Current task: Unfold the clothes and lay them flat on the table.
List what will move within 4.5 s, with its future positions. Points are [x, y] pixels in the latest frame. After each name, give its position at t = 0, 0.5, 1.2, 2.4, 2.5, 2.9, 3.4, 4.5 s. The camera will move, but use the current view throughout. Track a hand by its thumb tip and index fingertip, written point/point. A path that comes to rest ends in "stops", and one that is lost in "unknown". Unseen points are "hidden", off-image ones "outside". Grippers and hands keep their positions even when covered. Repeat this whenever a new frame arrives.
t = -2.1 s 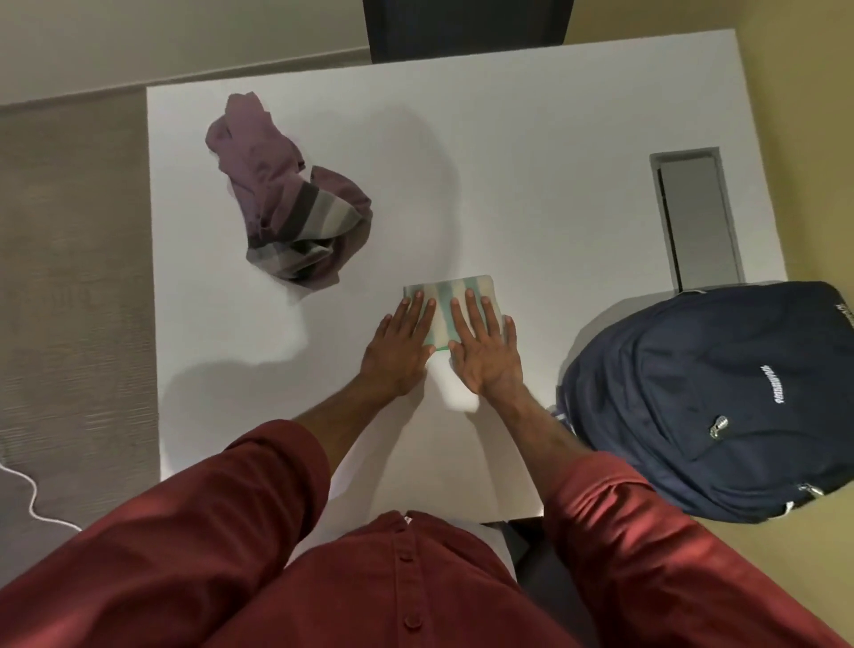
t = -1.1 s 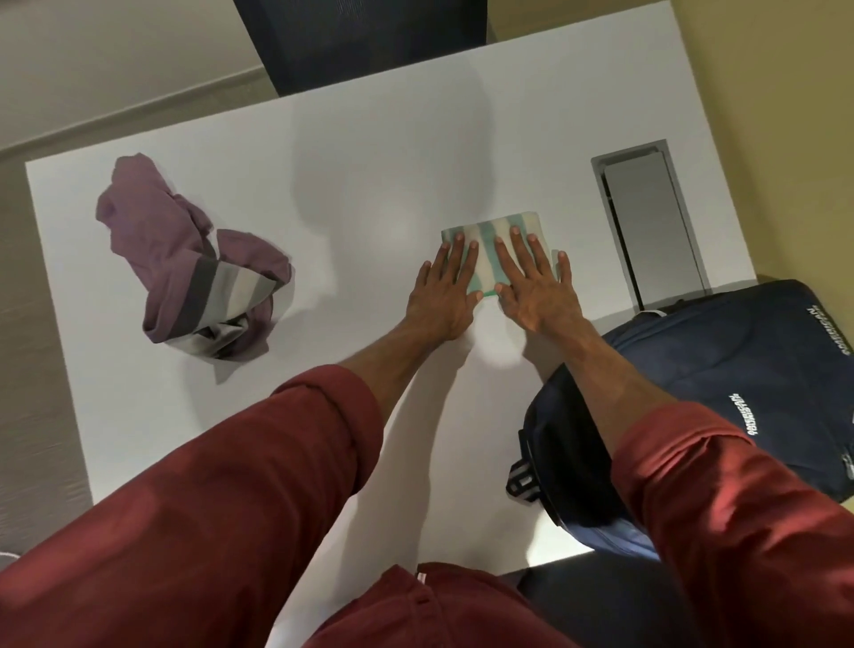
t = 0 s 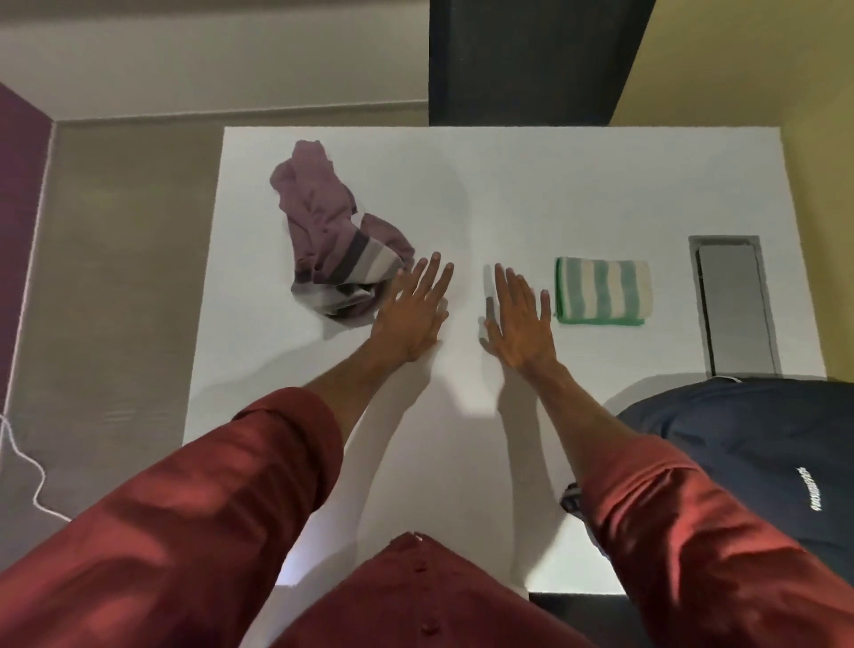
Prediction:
purple striped T-shirt: [336, 240] [335, 232] [301, 258] [323, 337] [329, 365] [316, 388] [305, 289] [316, 240]
left hand: [445, 307]/[445, 264] [320, 269]/[305, 254] [222, 276]/[233, 252] [150, 219]/[91, 112] [226, 324]/[172, 120] [264, 337]/[262, 302] unknown
right hand: [492, 316]/[505, 274] [378, 309]/[395, 264] [286, 279]/[314, 268] [274, 246]/[289, 270] [229, 249]/[257, 269] [198, 324]/[234, 261] [349, 328]/[367, 338] [736, 106]/[714, 132]

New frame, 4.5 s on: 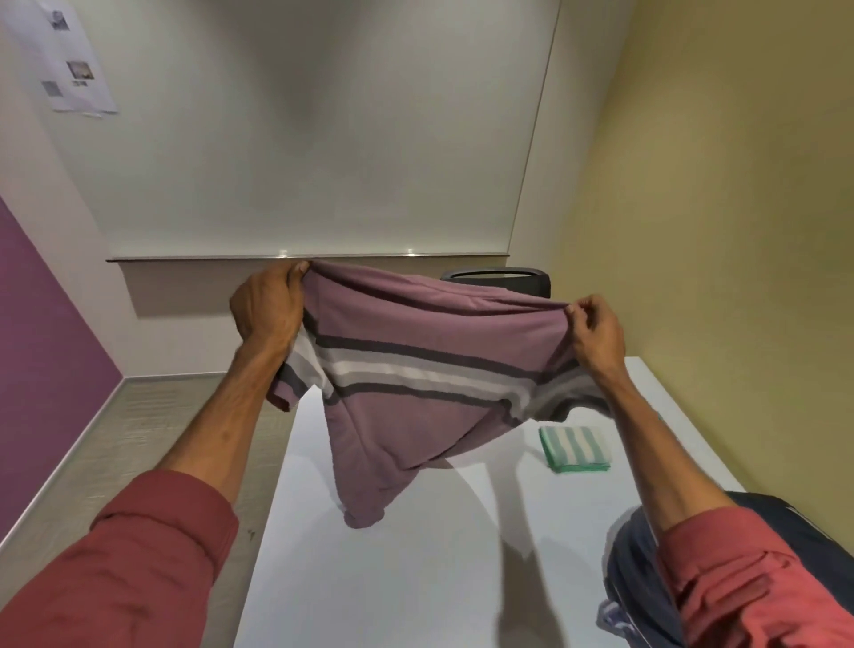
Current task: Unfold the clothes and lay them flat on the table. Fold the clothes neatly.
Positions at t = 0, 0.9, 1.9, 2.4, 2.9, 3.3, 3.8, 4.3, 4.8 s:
purple striped T-shirt: [420, 381] [426, 383] [439, 374] [445, 390] [432, 507] [438, 591] [430, 524] [423, 522] [421, 542]
left hand: [299, 258]/[293, 275] [303, 286]/[311, 297] [343, 282]/[349, 288] [298, 289]/[311, 299] [182, 385]/[203, 379] [131, 436]/[145, 428] [311, 359]/[309, 360] [367, 438]/[347, 411] [370, 558]/[357, 502]
right hand: [575, 306]/[574, 314] [560, 268]/[560, 280] [592, 255]/[587, 255] [624, 284]/[618, 283] [716, 384]/[702, 382] [814, 408]/[793, 401] [560, 349]/[558, 349] [485, 414]/[484, 408] [479, 523]/[485, 497]

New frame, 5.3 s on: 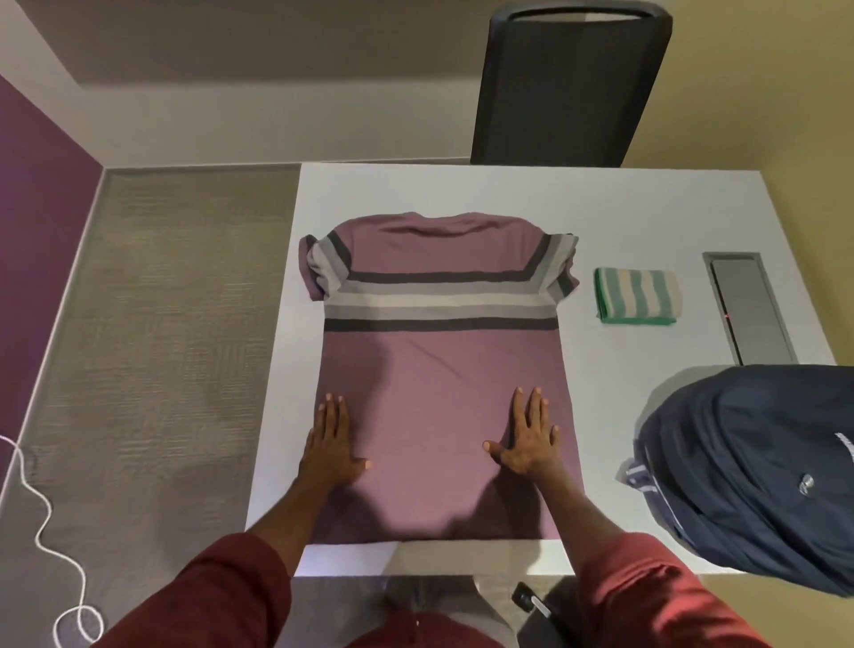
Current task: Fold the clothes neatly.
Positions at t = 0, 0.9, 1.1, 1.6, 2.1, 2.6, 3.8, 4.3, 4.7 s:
purple striped T-shirt: [440, 374] [440, 374] [440, 374] [440, 374] [452, 369] [458, 360] [458, 365] [462, 358] [447, 372]
left hand: [370, 464]/[337, 400] [422, 401]/[402, 344] [464, 357]/[450, 302] [529, 292]/[527, 239] [529, 282]/[527, 236] [524, 282]/[527, 238] [543, 272]/[537, 241] [549, 274]/[541, 238] [542, 269]/[547, 236]
right hand: [485, 443]/[521, 391] [518, 388]/[550, 346] [532, 354]/[561, 315] [572, 274]/[575, 249] [570, 266]/[571, 258] [572, 240]/[579, 242] [575, 293]/[585, 300] [601, 300]/[610, 297] [541, 336]/[553, 306]

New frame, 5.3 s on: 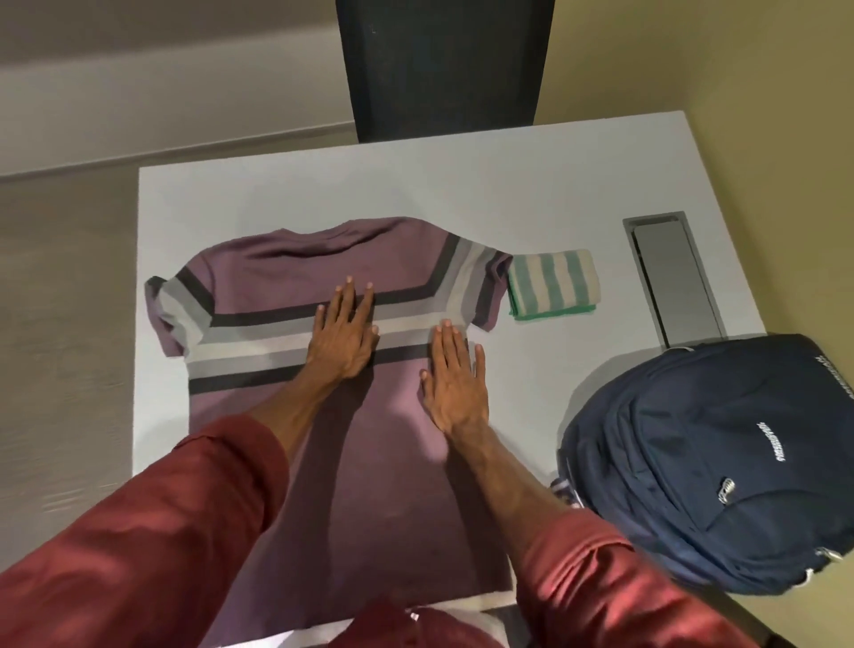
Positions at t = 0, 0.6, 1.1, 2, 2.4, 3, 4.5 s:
purple striped T-shirt: [344, 401] [344, 401] [344, 401] [344, 401] [365, 396] [338, 394] [329, 393]
left hand: [376, 325]/[367, 286] [229, 437]/[214, 388] [182, 453]/[166, 401] [121, 355]/[128, 308] [155, 313]/[163, 265] [108, 305]/[108, 282] [185, 348]/[185, 347]
right hand: [429, 369]/[445, 332] [298, 476]/[316, 424] [233, 514]/[247, 453] [136, 426]/[148, 389] [158, 361]/[160, 333] [112, 376]/[116, 361] [184, 542]/[195, 525]

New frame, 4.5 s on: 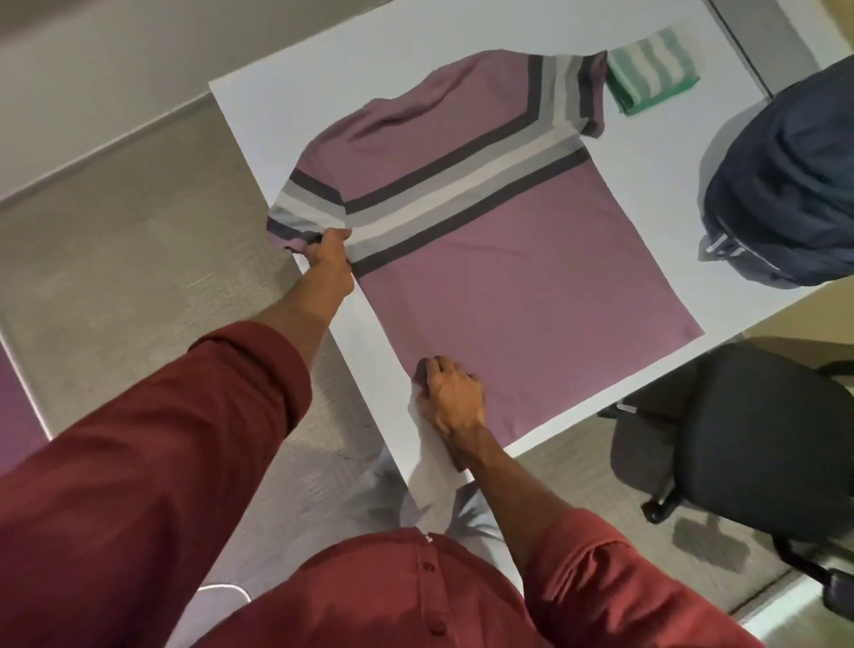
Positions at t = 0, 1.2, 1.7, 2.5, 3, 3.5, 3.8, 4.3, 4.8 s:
purple striped T-shirt: [487, 234] [519, 230] [522, 228] [524, 224] [517, 213] [508, 215] [510, 220] [506, 229] [518, 237]
left hand: [351, 226]/[335, 239] [420, 155]/[399, 127] [416, 209]/[404, 171] [403, 200]/[390, 156] [385, 191]/[363, 146] [375, 170]/[348, 135] [380, 171]/[353, 134] [371, 162]/[353, 130] [374, 158]/[358, 122]
right hand: [422, 386]/[422, 373] [527, 368]/[530, 323] [530, 363]/[539, 351] [488, 293]/[508, 290] [437, 194]/[444, 180] [402, 138]/[411, 149] [456, 118]/[458, 127] [468, 134]/[472, 119] [435, 270]/[438, 234]

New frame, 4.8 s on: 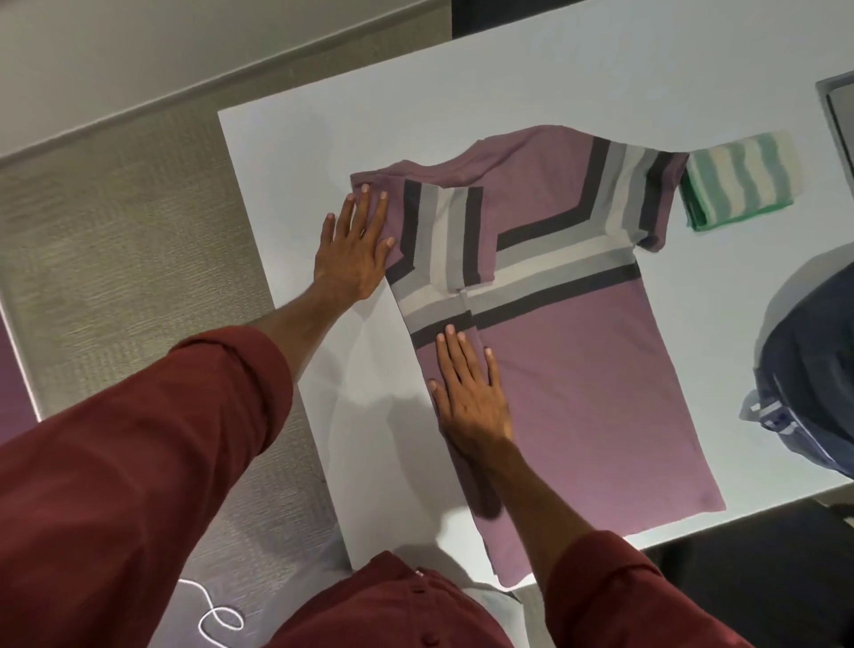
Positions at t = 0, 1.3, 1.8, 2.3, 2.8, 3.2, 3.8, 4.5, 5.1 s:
purple striped T-shirt: [547, 334] [547, 334] [547, 334] [547, 334] [547, 334] [562, 353] [560, 364] [515, 369] [509, 375]
left hand: [391, 238]/[379, 194] [463, 442]/[441, 395] [515, 519]/[500, 465] [594, 395]/[591, 343] [657, 267]/[648, 216] [651, 231]/[635, 210] [641, 192]/[631, 213] [484, 270]/[460, 247] [470, 279]/[429, 238]
right hand: [436, 380]/[448, 338] [480, 508]/[479, 461] [569, 553]/[576, 500] [676, 450]/[684, 400] [700, 378]/[691, 374] [691, 382]/[695, 387] [659, 438]/[665, 395] [573, 499]/[582, 429] [542, 512]/[542, 453]

